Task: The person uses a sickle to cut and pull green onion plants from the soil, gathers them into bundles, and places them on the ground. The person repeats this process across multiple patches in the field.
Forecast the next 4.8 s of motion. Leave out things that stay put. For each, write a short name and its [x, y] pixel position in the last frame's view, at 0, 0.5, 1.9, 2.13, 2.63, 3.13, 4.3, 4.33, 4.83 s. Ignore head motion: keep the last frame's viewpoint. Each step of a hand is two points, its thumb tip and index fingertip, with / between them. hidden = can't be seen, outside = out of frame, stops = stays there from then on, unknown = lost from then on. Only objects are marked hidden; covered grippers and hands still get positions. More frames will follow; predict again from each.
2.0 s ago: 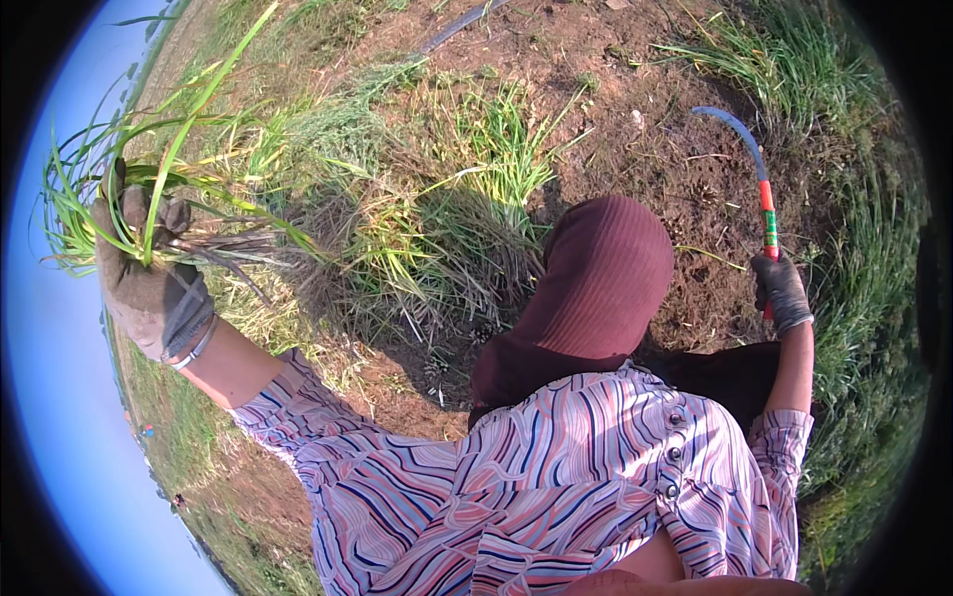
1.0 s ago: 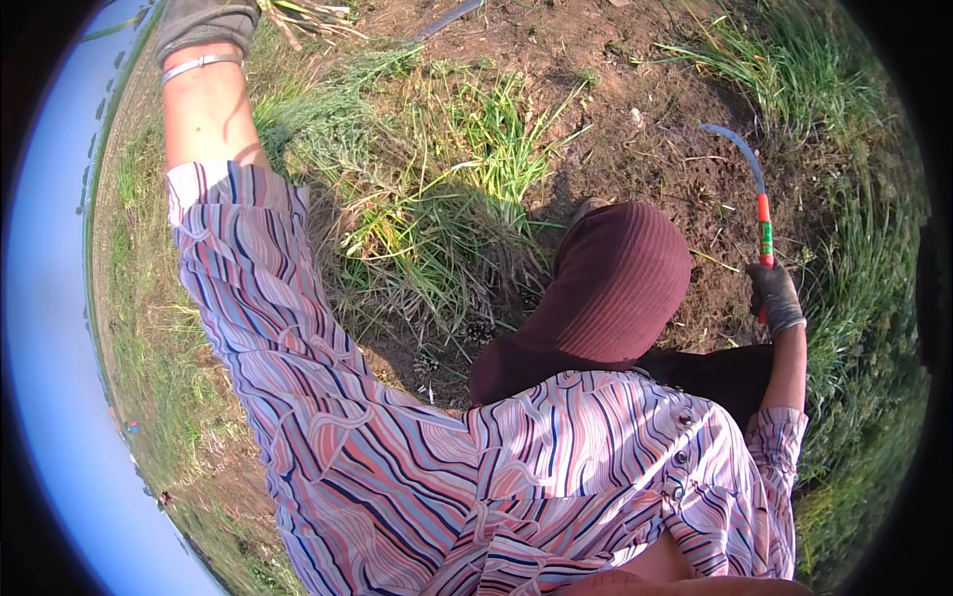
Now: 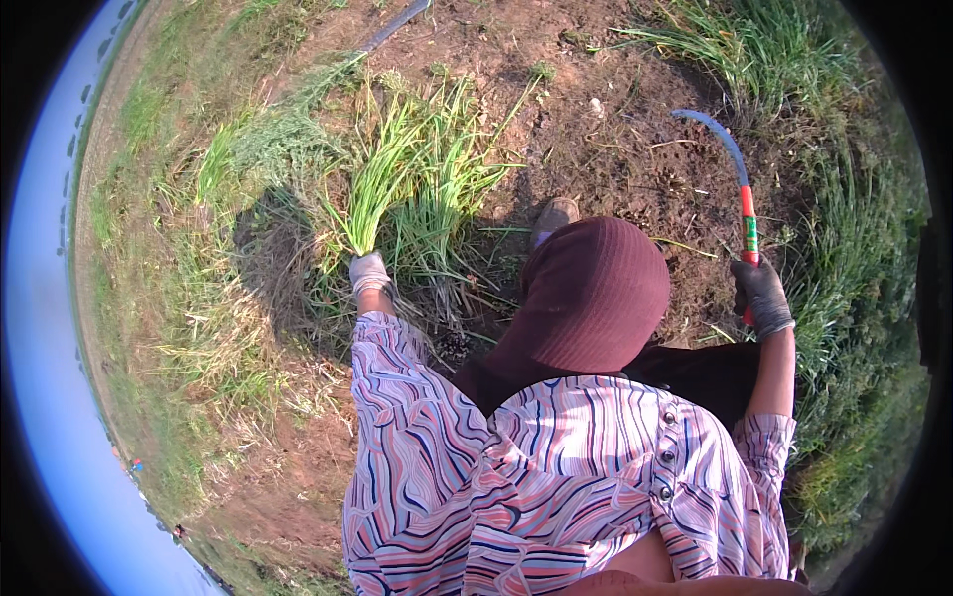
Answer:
bunch of green onions: [371, 201] [340, 210] [360, 215] [390, 200] [452, 169] [449, 168] [335, 245] [343, 241] [357, 232]
left hand: [383, 246]/[384, 252] [360, 224]/[369, 223] [386, 250]/[390, 249] [408, 231]/[410, 235] [461, 209]/[446, 205] [455, 214]/[441, 209] [363, 253]/[368, 243] [372, 253]/[374, 242] [394, 252]/[390, 246]

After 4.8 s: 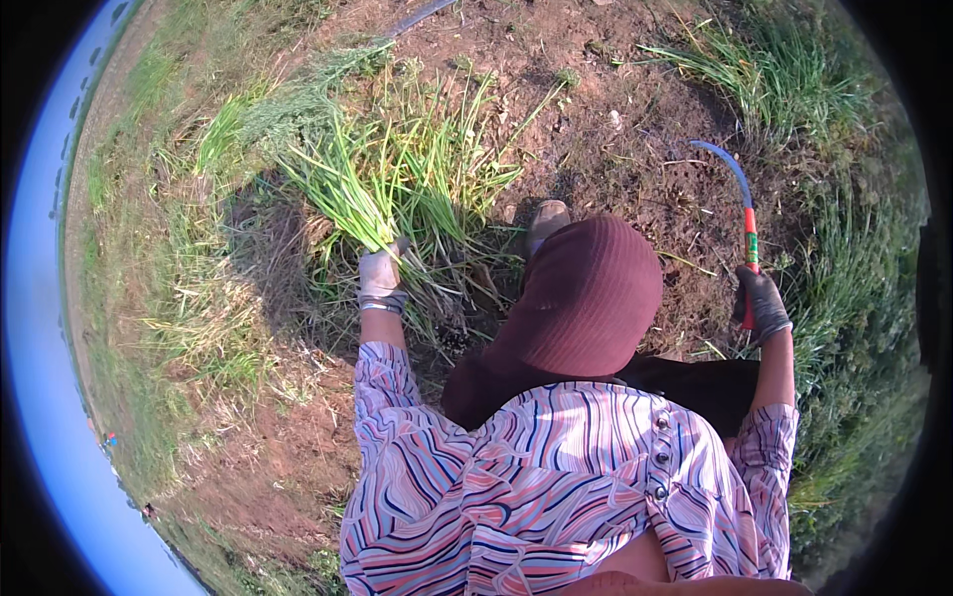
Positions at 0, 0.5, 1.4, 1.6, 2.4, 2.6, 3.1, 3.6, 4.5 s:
sickle with red and green handle: [749, 221] [724, 231] [704, 210] [692, 189] [704, 196] [705, 198] [706, 193] [770, 209] [731, 242]
bunch of green onions: [365, 216] [420, 179] [428, 159] [413, 165] [381, 191] [379, 183] [106, 204] [628, 11] [781, 158]
left hand: [402, 240]/[397, 234] [448, 212]/[398, 210] [432, 220]/[422, 210] [411, 207]/[408, 207] [375, 209]/[385, 209] [368, 207]/[389, 208] [234, 130]/[238, 123] [665, 51]/[656, 42] [776, 189]/[777, 191]
right hand: [740, 268]/[741, 279] [720, 276]/[727, 282] [714, 268]/[719, 267] [719, 251]/[721, 257] [722, 255]/[717, 271] [722, 259]/[718, 274] [721, 260]/[719, 275] [778, 274]/[777, 280] [643, 214]/[641, 191]

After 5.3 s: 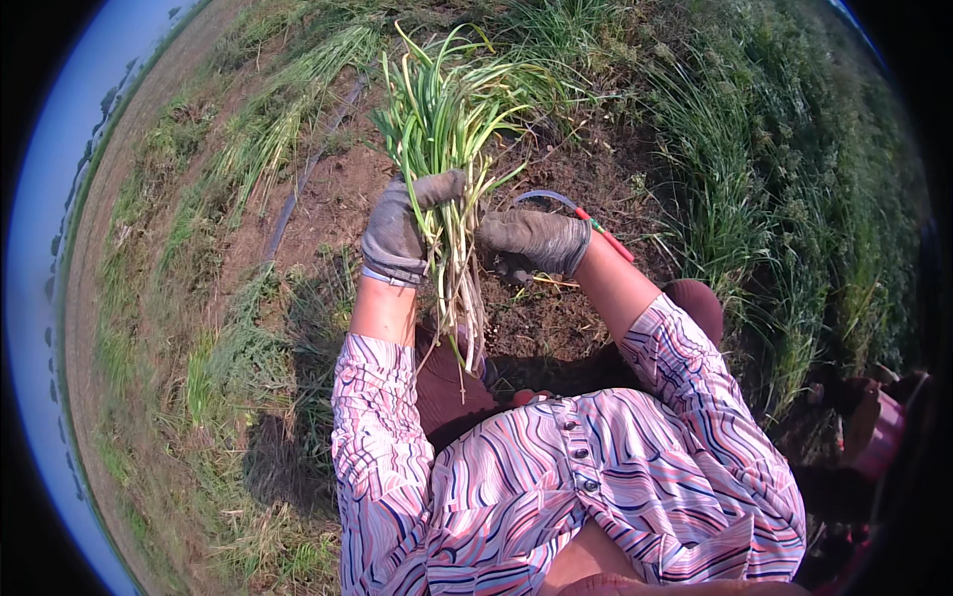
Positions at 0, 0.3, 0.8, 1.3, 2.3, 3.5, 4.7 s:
bunch of green onions: [444, 171] [434, 184] [319, 192] [316, 214] [312, 253] [387, 158] [457, 158]
left hand: [449, 180]/[459, 180] [434, 185]/[446, 183] [306, 169]/[322, 166] [297, 174]/[305, 173] [279, 214]/[283, 210] [418, 183]/[413, 186] [461, 207]/[453, 183]
right hand: [474, 230]/[475, 257] [480, 254]/[496, 273] [564, 381]/[566, 371] [531, 297]/[549, 265] [528, 385]/[543, 363] [302, 399]/[250, 391] [215, 453]/[185, 433]

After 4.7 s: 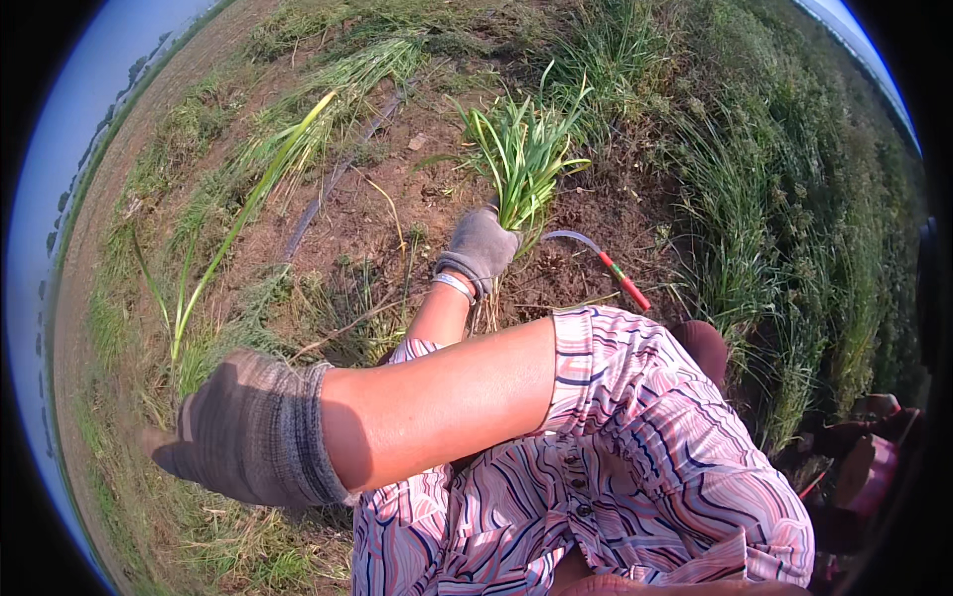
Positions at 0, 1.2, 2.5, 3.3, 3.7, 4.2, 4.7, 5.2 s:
bunch of green onions: [517, 186] [477, 186] [533, 218] [437, 186] [463, 187] [548, 209] [566, 210] [571, 216]
left hand: [516, 234]/[508, 210] [472, 250]/[464, 230] [486, 222]/[485, 211] [455, 228]/[438, 216] [479, 218]/[474, 213] [550, 249]/[554, 224] [566, 249]/[569, 232] [577, 263]/[584, 247]
right hand: [238, 446]/[203, 418] [672, 234]/[655, 234] [748, 192]/[734, 197] [747, 96]/[736, 104] [547, 287]/[550, 296] [570, 249]/[558, 232] [647, 226]/[641, 230] [610, 239]/[601, 252]

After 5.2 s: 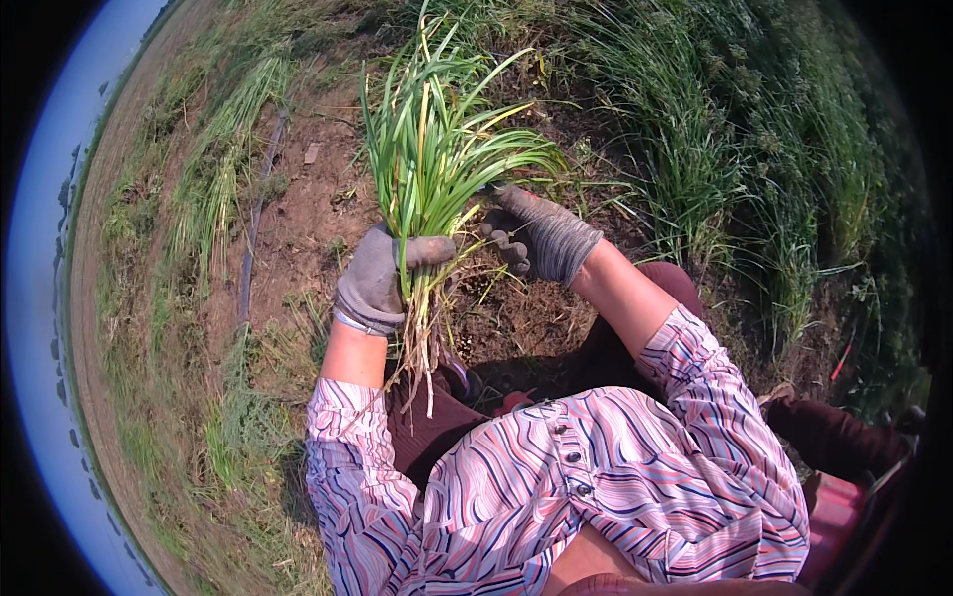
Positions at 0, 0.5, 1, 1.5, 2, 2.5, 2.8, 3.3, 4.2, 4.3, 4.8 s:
bunch of green onions: [424, 197] [427, 212] [383, 202] [331, 229] [376, 187] [382, 181] [413, 198] [428, 183] [506, 181] [519, 182] [517, 189]
left hand: [447, 250]/[458, 221] [447, 250]/[452, 227] [405, 216]/[409, 198] [350, 221]/[348, 218] [397, 207]/[400, 194] [409, 187]/[406, 171] [437, 202]/[434, 191] [448, 209]/[445, 196] [506, 196]/[486, 172] [508, 198]/[497, 180] [490, 199]/[474, 183]
right hand: [493, 195]/[488, 214] [484, 195]/[482, 204] [535, 157]/[530, 162] [670, 92]/[662, 94] [408, 149]/[444, 140] [481, 144]/[503, 154] [476, 215]/[474, 242] [443, 207]/[426, 225] [481, 224]/[483, 233] [489, 210]/[487, 214] [494, 226]/[499, 234]

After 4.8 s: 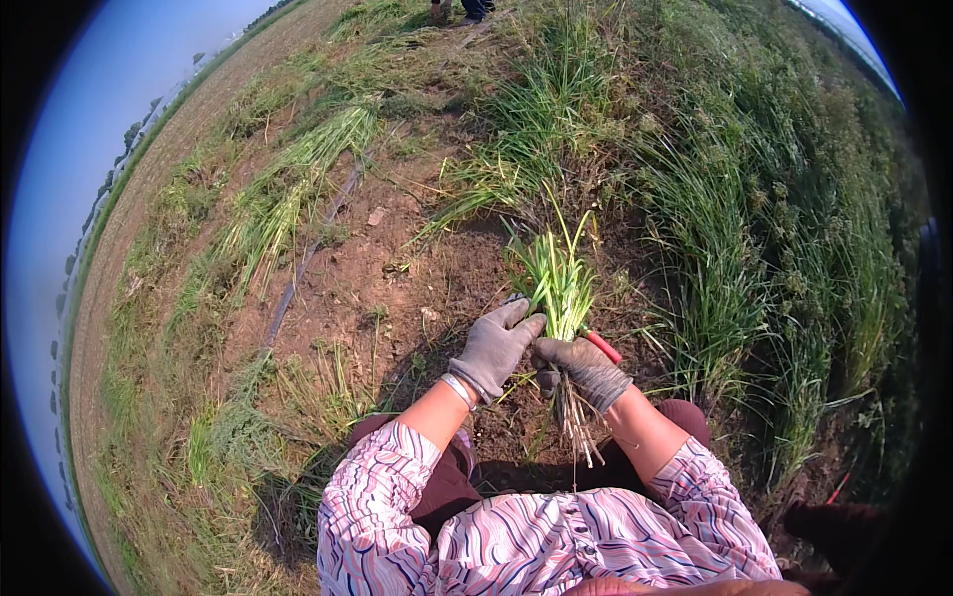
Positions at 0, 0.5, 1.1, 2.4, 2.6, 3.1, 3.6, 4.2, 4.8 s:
sickle with red and green handle: [593, 338] [593, 338] [577, 308] [609, 252] [564, 231] [540, 242] [546, 233] [557, 238] [546, 243]
bunch of green onions: [563, 316] [760, 265] [738, 263] [763, 321] [718, 284] [640, 323] [762, 371] [697, 492] outside
left hand: [537, 318]/[525, 299] [510, 325]/[500, 316] [594, 359]/[598, 352] [567, 263]/[565, 259] [522, 251]/[524, 246] [517, 250]/[517, 245] [530, 240]/[532, 238] [535, 248]/[535, 247] [539, 255]/[541, 255]
right hand: [535, 344]/[538, 352] [757, 272]/[751, 275] [758, 283]/[751, 284] [736, 298]/[720, 303] [681, 296]/[683, 307] [648, 364]/[650, 360] [757, 415]/[759, 407] [681, 529]/[686, 520] unknown

